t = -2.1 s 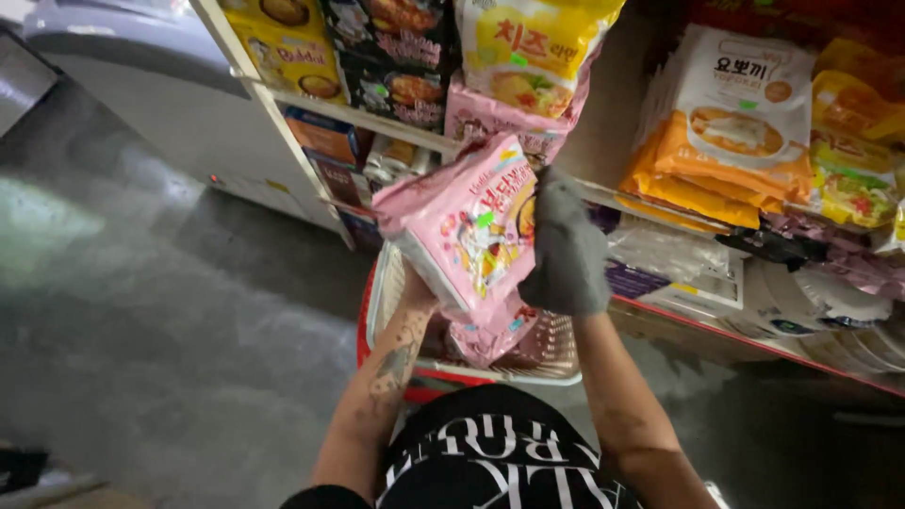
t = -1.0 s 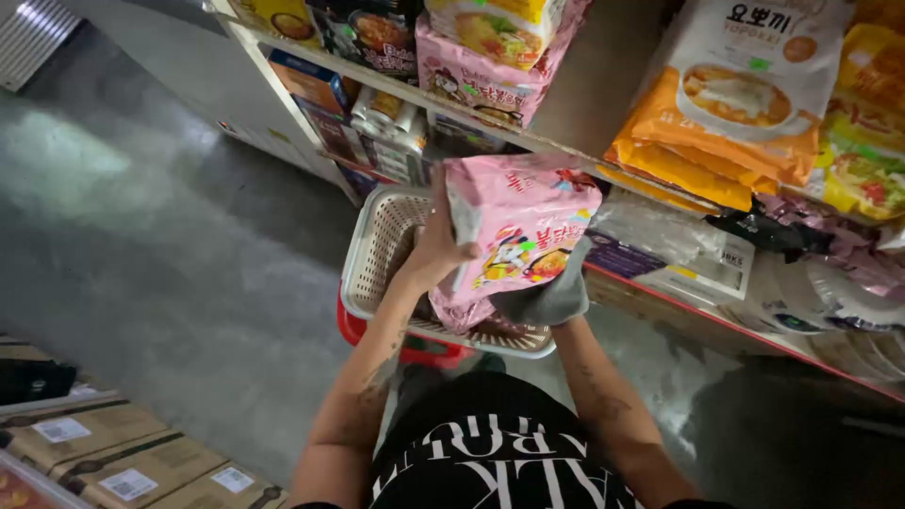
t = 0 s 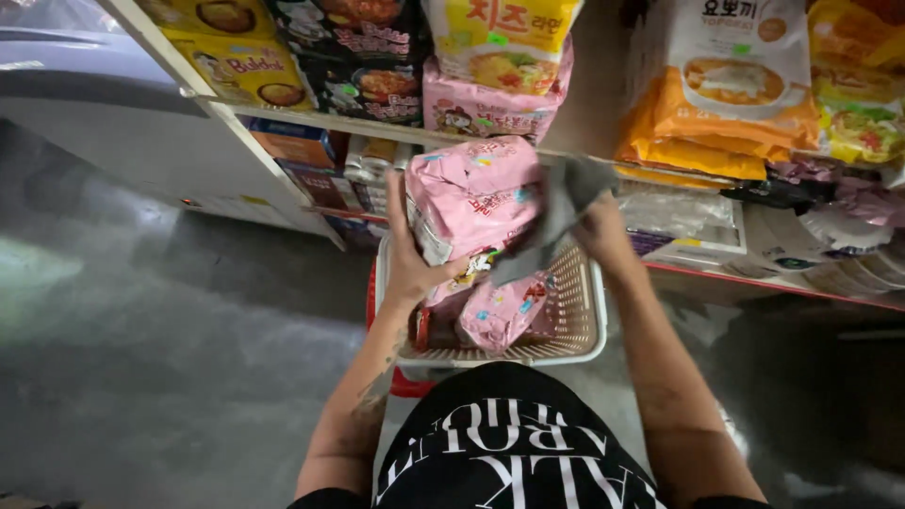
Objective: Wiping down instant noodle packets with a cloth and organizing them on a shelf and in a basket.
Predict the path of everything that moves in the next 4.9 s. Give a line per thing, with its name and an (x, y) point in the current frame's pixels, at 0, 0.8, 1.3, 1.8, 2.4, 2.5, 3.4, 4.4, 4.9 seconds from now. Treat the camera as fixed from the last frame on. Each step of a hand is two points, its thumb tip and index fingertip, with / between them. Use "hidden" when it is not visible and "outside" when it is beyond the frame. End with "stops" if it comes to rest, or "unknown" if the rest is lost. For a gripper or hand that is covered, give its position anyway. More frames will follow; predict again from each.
pink noodle multipack: (474, 209) (489, 218) (511, 213) (519, 209) (441, 195) (444, 207) (456, 216) (475, 217) (439, 233)
grey cloth: (559, 212) (552, 201) (634, 166) (615, 193) (501, 222) (503, 196) (568, 188) (554, 233) (519, 232)
left hand: (466, 261)/(393, 172) (504, 274)/(438, 176) (495, 252)/(404, 172) (486, 220)/(425, 183) (419, 242)/(408, 216) (431, 247)/(401, 208) (404, 250)/(418, 236) (449, 210)/(445, 174) (443, 209)/(443, 182)
right hand: (572, 219)/(571, 195) (532, 197)/(530, 163) (652, 141)/(645, 133) (614, 183)/(613, 164) (492, 287)/(501, 244) (489, 220)/(514, 161) (586, 204)/(569, 149) (533, 192)/(523, 166) (494, 228)/(488, 170)

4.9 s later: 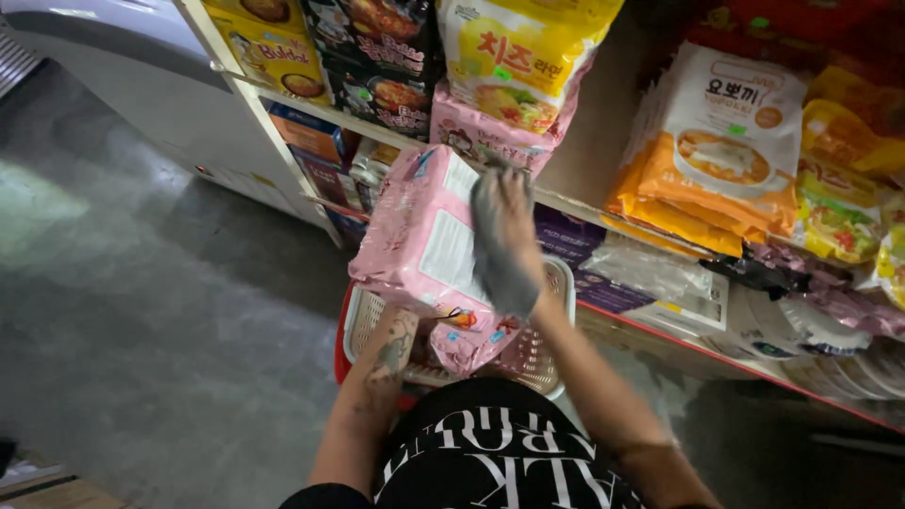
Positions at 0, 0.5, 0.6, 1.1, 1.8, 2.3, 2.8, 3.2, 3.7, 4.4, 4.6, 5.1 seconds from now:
pink noodle multipack: (424, 238) (431, 234) (425, 234) (481, 267) (498, 306) (525, 298) (520, 248) (550, 235) (498, 227) (505, 253) (496, 232) (492, 222)
grey cloth: (498, 247) (516, 233) (507, 266) (539, 289) (564, 238) (584, 254) (610, 275) (622, 297) (586, 233) (523, 157) (561, 180) (559, 220)
left hand: (431, 214)/(438, 193) (372, 235)/(386, 219) (407, 220)/(416, 208) (425, 205)/(429, 203) (482, 290)/(488, 249) (508, 289)/(541, 219) (444, 167)/(451, 171) (455, 133)/(464, 103) (434, 184)/(445, 141) (366, 276)/(372, 221) (352, 284)/(356, 224) (365, 316)/(358, 250)
right hand: (475, 240)/(479, 186) (505, 227)/(497, 212) (502, 229)/(498, 210) (545, 231)/(497, 221) (537, 226)/(528, 220) (552, 224)/(542, 215) (603, 282)/(591, 268) (573, 205)/(562, 192) (557, 239)/(564, 210) (579, 134)/(579, 117) (594, 163)/(591, 147) (556, 230)/(574, 195)

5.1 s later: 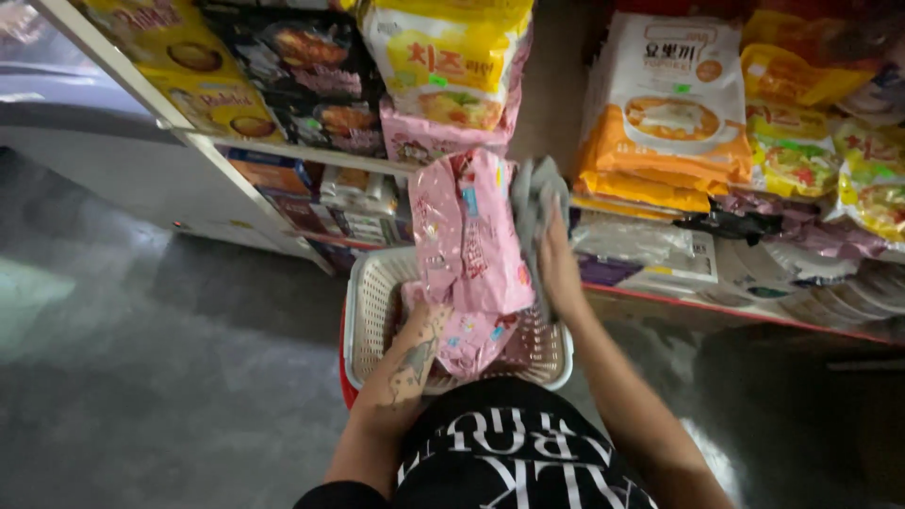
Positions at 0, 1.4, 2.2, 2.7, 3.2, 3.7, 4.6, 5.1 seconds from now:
pink noodle multipack: (471, 233) (612, 149) (629, 9) (582, 38) (601, 34) (582, 20) (597, 31) hidden
grey cloth: (537, 219) (702, 186) (675, 48) (609, 56) (576, 57) (547, 58) (561, 137) (572, 143)
left hand: (363, 356)/(344, 290) (573, 244)/(547, 146) (596, 33)/outside (558, 44)/outside (575, 34)/outside (583, 73)/(588, 45) (615, 49)/(620, 26) (575, 195)/(574, 177)
right hand: (536, 230)/(548, 191) (638, 215)/(637, 189) (662, 39)/(664, 33) (618, 30)/(622, 18) (628, 15)/outside (577, 72)/(579, 76) (574, 82)/(578, 68) (595, 156)/(603, 133)

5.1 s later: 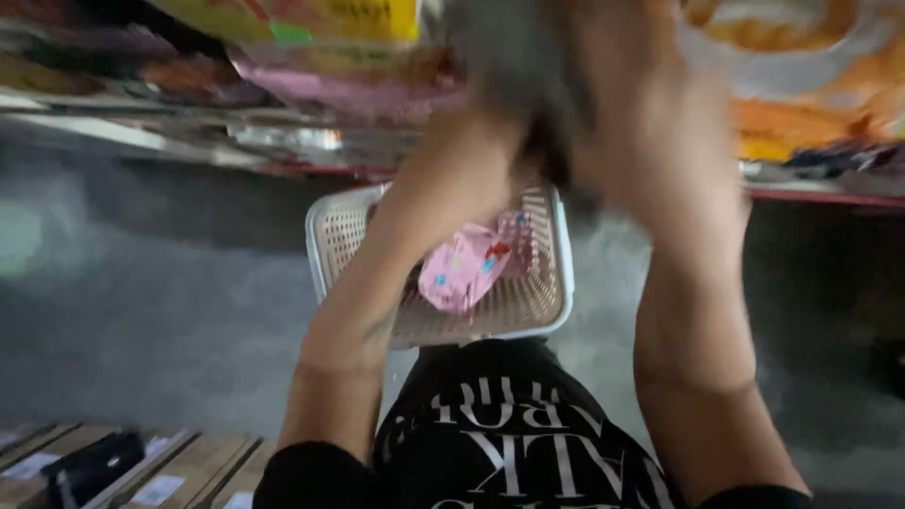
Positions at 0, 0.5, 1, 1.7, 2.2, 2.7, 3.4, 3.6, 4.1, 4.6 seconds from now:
grey cloth: (523, 71) (501, 248) (498, 262) (483, 262) (503, 274) (627, 215) (587, 220) (567, 244) (624, 220) (571, 312)
pink noodle multipack: (464, 266) (463, 266) (470, 248) (478, 249) (489, 271) (505, 250) (480, 235) (478, 232) (512, 250) (517, 221)
left hand: (537, 147)/(535, 114) (466, 282)/(462, 278) (465, 279)/(464, 273) (453, 279)/(459, 266) (460, 283)/(478, 216) (499, 241)/(497, 232) (445, 199)/(440, 198) (453, 202)/(446, 198) (449, 210)/(452, 201) (472, 159)/(467, 120)
right hand: (561, 90)/(572, 47) (498, 252)/(516, 243) (484, 264)/(503, 262) (474, 264)/(490, 257) (504, 283)/(498, 266) (600, 235)/(608, 217) (621, 210)/(610, 189) (576, 210)/(568, 200) (617, 210)/(605, 216) (550, 240)/(541, 229)

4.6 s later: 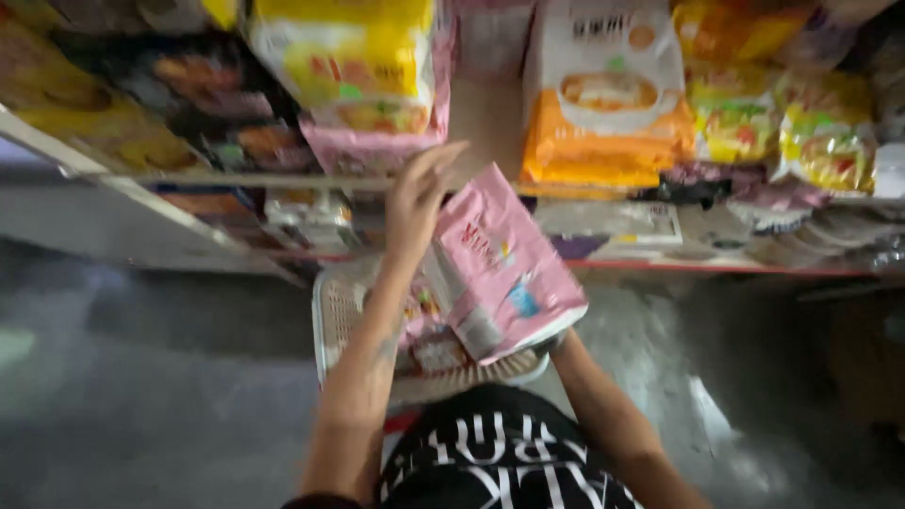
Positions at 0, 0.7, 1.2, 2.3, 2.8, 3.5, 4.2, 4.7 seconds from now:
grey cloth: (554, 341) (449, 254) (461, 263) (545, 234) (446, 320) (499, 270) (449, 277) (446, 275)
pink noodle multipack: (502, 266) (471, 282) (475, 289) (472, 290) (487, 256) (446, 277) (479, 212) (489, 208)
left hand: (461, 189)/(457, 165) (403, 281)/(431, 274) (383, 279)/(424, 278) (413, 283)/(438, 280) (420, 282)/(446, 279) (410, 269)/(447, 264) (398, 270)/(435, 264) (397, 269)/(427, 265)
right hand: (530, 278)/(522, 270) (482, 270)/(480, 240) (463, 254)/(464, 250) (551, 250)/(548, 231) (480, 271)/(466, 243) (472, 213)/(493, 225) (398, 318)/(383, 270) (382, 263)/(409, 233)

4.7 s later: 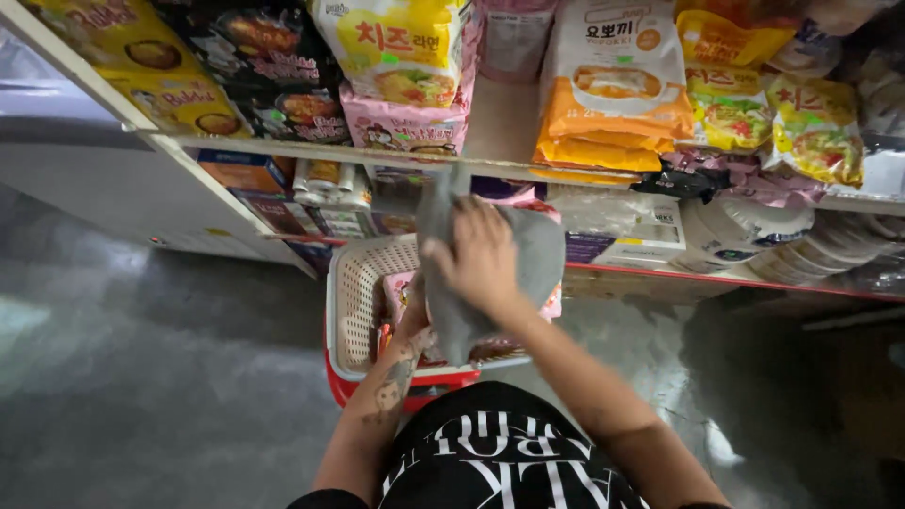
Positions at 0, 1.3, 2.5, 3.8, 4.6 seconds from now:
grey cloth: (488, 269) (558, 240) (523, 257) (528, 214) (553, 235)
pink noodle multipack: (526, 212) (490, 234) (488, 191) (477, 260) (498, 275)
left hand: (428, 263)/(457, 263) (425, 231)/(439, 221) (446, 231)/(467, 223) (451, 272)/(424, 212) (442, 282)/(456, 205)
right hand: (427, 250)/(454, 223) (536, 225)/(512, 214) (513, 251)/(537, 202) (522, 219)/(520, 189) (503, 250)/(494, 236)

